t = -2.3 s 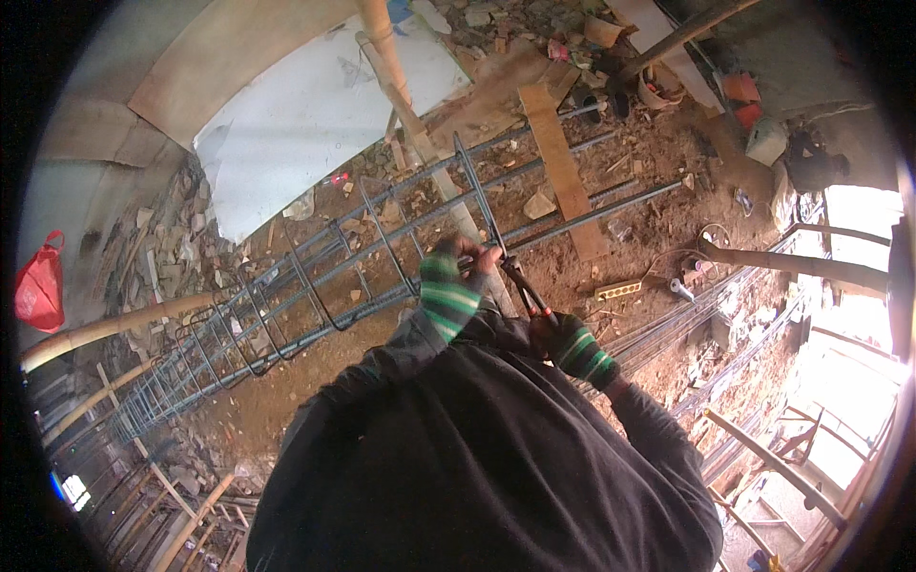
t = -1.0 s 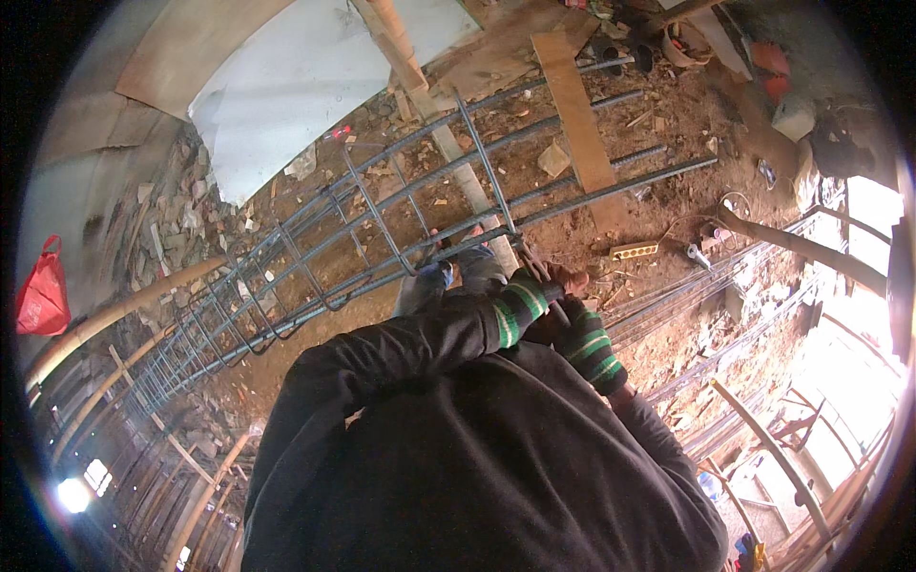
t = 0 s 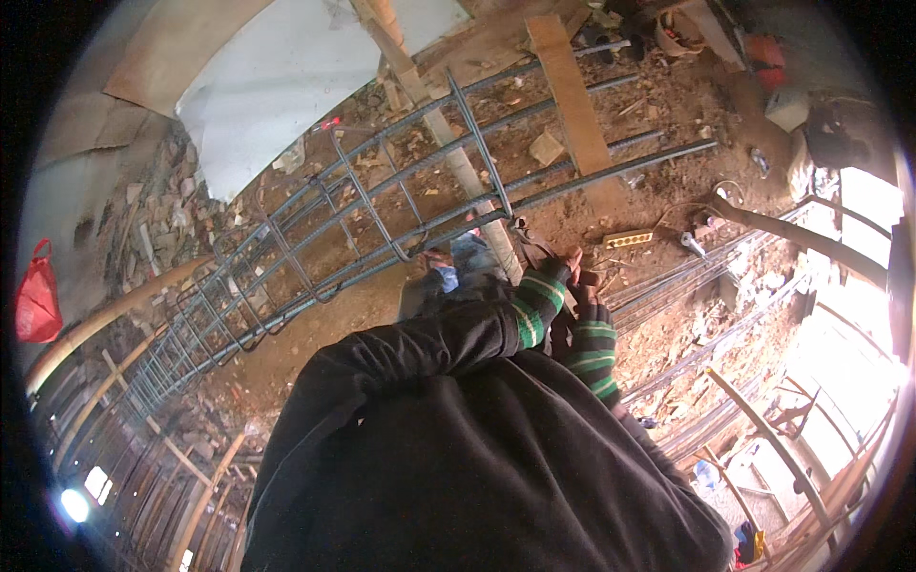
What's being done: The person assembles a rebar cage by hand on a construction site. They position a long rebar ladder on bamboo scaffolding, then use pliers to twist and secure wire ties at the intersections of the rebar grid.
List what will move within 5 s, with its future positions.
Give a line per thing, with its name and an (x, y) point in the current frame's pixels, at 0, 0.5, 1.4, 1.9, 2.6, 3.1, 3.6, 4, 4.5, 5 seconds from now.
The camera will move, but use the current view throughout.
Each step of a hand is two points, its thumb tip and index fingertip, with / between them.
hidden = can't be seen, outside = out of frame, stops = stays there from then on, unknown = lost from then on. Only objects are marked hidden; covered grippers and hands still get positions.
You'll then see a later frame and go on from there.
orange-handled pliers: (537, 255) (538, 251) (546, 266) (627, 253) (520, 243) (514, 216) (501, 232) (480, 260) (480, 262) (510, 251)
left hand: (580, 244)/(576, 279) (558, 276)/(567, 277) (520, 264)/(523, 267) (457, 264)/(477, 254) (407, 254)/(426, 236) (411, 248)/(428, 233) (420, 247)/(436, 235) (442, 258)/(455, 243) (462, 269)/(468, 260) (495, 273)/(493, 274)
right hand: (556, 315)/(576, 286) (535, 316)/(533, 310) (549, 313)/(549, 302) (579, 301)/(582, 281) (508, 260)/(502, 251) (507, 234)/(507, 221) (507, 243)/(516, 211) (488, 271)/(482, 265) (476, 286)/(474, 271) (505, 285)/(505, 277)

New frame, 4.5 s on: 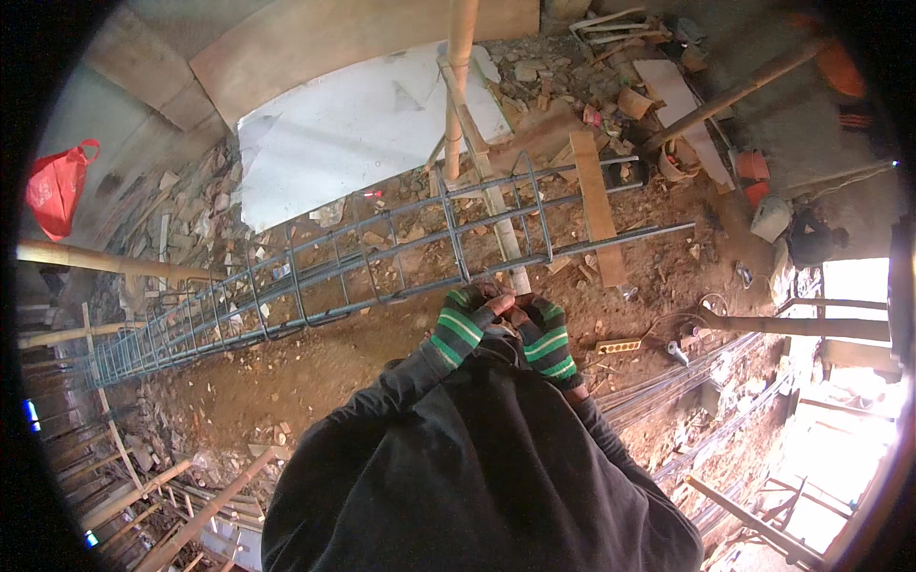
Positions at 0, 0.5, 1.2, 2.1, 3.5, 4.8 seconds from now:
orange-handled pliers: (511, 309) (535, 306) (523, 306) stops
thin tie wire: hidden hidden hidden hidden (556, 445) (500, 443)
left hand: (506, 298)/(509, 294) (530, 306)/(526, 311) (531, 320)/(532, 314) (483, 355)/(488, 353) (526, 316)/(529, 327) (565, 320)/(575, 330)
right hand: (513, 316)/(512, 305) (537, 316)/(536, 312) (547, 316)/(545, 307) (499, 370)/(497, 363) (554, 440)/(552, 444) (481, 445)/(497, 445)

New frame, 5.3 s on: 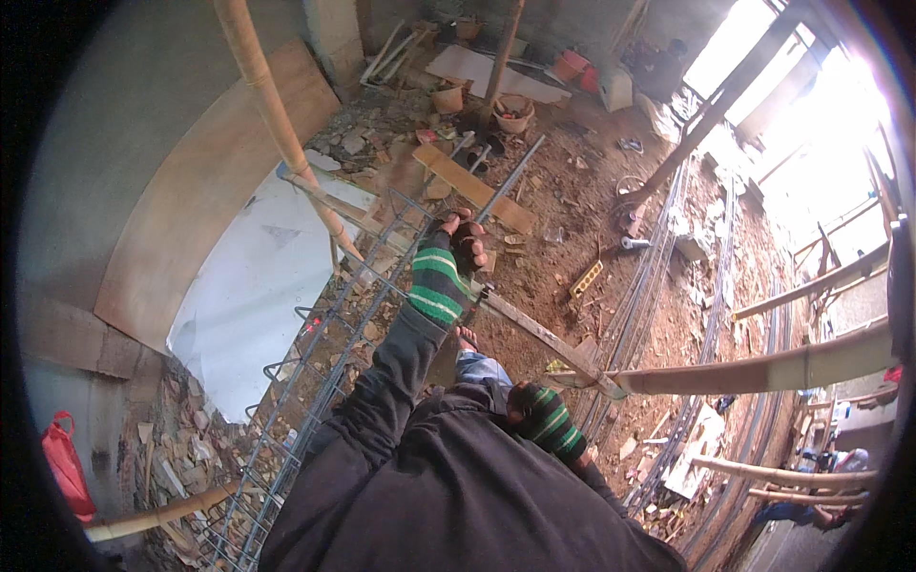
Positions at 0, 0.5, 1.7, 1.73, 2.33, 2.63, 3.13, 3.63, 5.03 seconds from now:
thin brown wooden plank: (474, 189) (474, 189) (474, 189) (474, 189) (474, 189) (474, 189) (459, 181) (459, 184) (518, 240)
thin tie wire: (517, 392) (530, 299) (475, 276) (472, 276) (377, 230) (273, 266) (332, 263) (353, 255) (335, 297)
left hand: (447, 215)/(461, 212) (439, 225)/(455, 222) (470, 283)/(482, 285) (473, 283)/(485, 288) (384, 266)/(400, 254) (275, 292)/(280, 284) (332, 272)/(335, 271) (352, 259)/(356, 258) (333, 298)/(335, 300)
right hand: (514, 403)/(518, 409) (525, 318)/(531, 302) (483, 277)/(485, 268) (485, 281)/(485, 272) (408, 219)/(398, 204) (531, 123)/(529, 119) (485, 215)/(491, 189) (481, 220)/(489, 197) (540, 285)/(550, 264)

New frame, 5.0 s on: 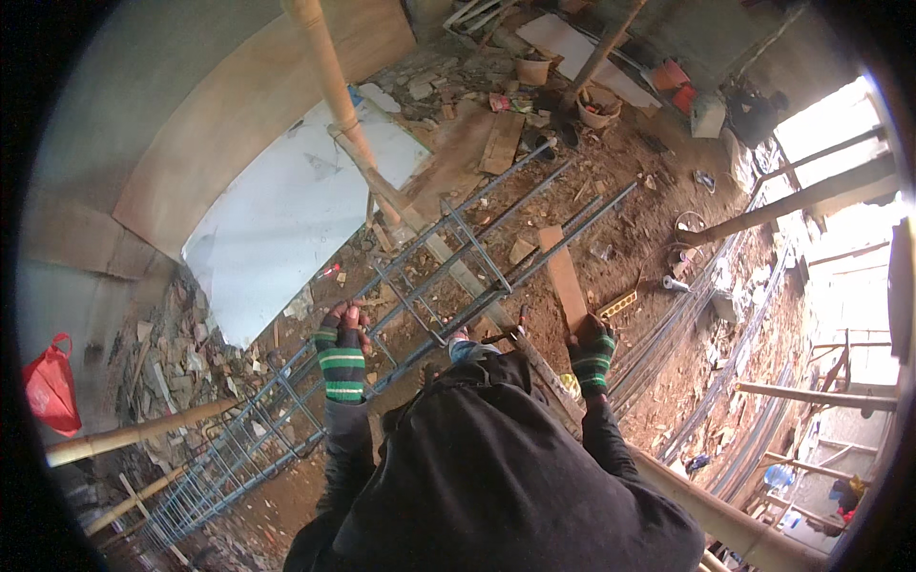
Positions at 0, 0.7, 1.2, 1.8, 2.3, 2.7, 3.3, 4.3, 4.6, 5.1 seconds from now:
thin brown wooden plank: (567, 286) (603, 275) (604, 265) (604, 267) (603, 258) (538, 231) (540, 225) (576, 168) stops
thin tie wire: (353, 302) (359, 301) (363, 316) (346, 312) (334, 310) (330, 311) (332, 312) hidden hidden hidden
long steel rebar rod: (405, 302) (405, 302) (405, 302) (398, 312) (394, 289) (391, 281) stops
left hand: (351, 306)/(354, 302) (357, 303)/(358, 300) (365, 316)/(370, 316) (382, 311)/(379, 311) (356, 298)/(361, 302) (349, 296)/(356, 295) (349, 289)/(357, 292) (358, 303)/(353, 302) stops
right hand: (571, 334)/(589, 316) (592, 309)/(607, 306) (596, 295)/(598, 291) (593, 294)/(601, 291) (590, 298)/(610, 290) (559, 281)/(572, 262) (567, 270)/(581, 248) (602, 187)/(598, 192) (600, 191)/(598, 195) (602, 198)/(598, 194)

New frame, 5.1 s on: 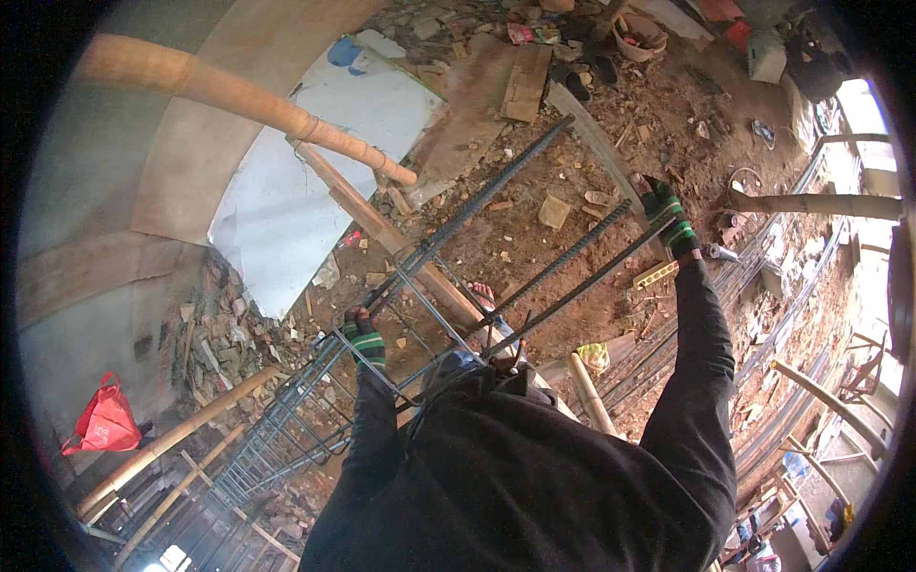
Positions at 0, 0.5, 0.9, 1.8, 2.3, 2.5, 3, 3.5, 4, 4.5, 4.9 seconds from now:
thin brown wooden plank: (601, 149) (602, 152) (598, 148) (627, 224) (556, 239) (533, 245) (483, 258) (456, 274) (462, 292) stops
thin tie wire: hidden hidden hidden (348, 317) (342, 321) (333, 330) (333, 329) (338, 327) (343, 324) (394, 388) (436, 294)
long steel rebar rod: (395, 283) (391, 286) (390, 287) (397, 287) (394, 289) (383, 296) (380, 295) (385, 289) (371, 303) (360, 315) (355, 317)
left hand: (360, 310)/(356, 306) (356, 311)/(354, 308) (356, 309)/(354, 306) (372, 295)/(373, 291) (361, 299)/(362, 292) (364, 307)/(358, 298) (357, 305)/(354, 296) (362, 302)/(356, 294) (341, 326)/(335, 324) (387, 390)/(400, 391) (428, 295)/(437, 297)
right hand: (636, 188)/(632, 178) (635, 183)/(629, 180) (632, 186)/(630, 184) (628, 260)/(649, 243) (591, 279)/(610, 260) (574, 276)/(590, 257) (547, 285)/(563, 257) (478, 230)/(479, 233) (462, 199)/(464, 208) (430, 213)/(446, 234) (427, 214)/(439, 235)

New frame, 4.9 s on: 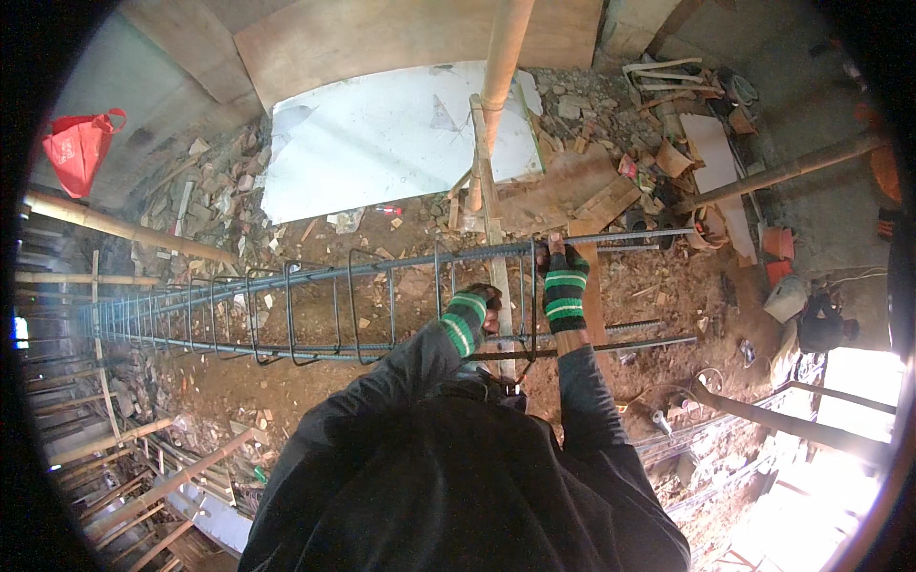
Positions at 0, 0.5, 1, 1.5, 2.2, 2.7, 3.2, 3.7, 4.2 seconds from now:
thin tie wire: (495, 293) (520, 259) (531, 256) (527, 245) (536, 241) (538, 246) (543, 250) (542, 251) (538, 244)
left hand: (488, 289)/(494, 295) (504, 249)/(508, 248) (515, 251)/(518, 255) (522, 256)/(524, 257) (525, 255)/(523, 254) (526, 257)/(526, 256) (529, 251)/(531, 258) stops
right hand: (556, 233)/(547, 253) (555, 233)/(547, 253) (558, 254)/(560, 250) (531, 239)/(513, 220) (554, 222)/(553, 219) (552, 240)/(551, 234) (569, 279)/(559, 263) (553, 275)/(554, 266) (542, 248)/(551, 222)

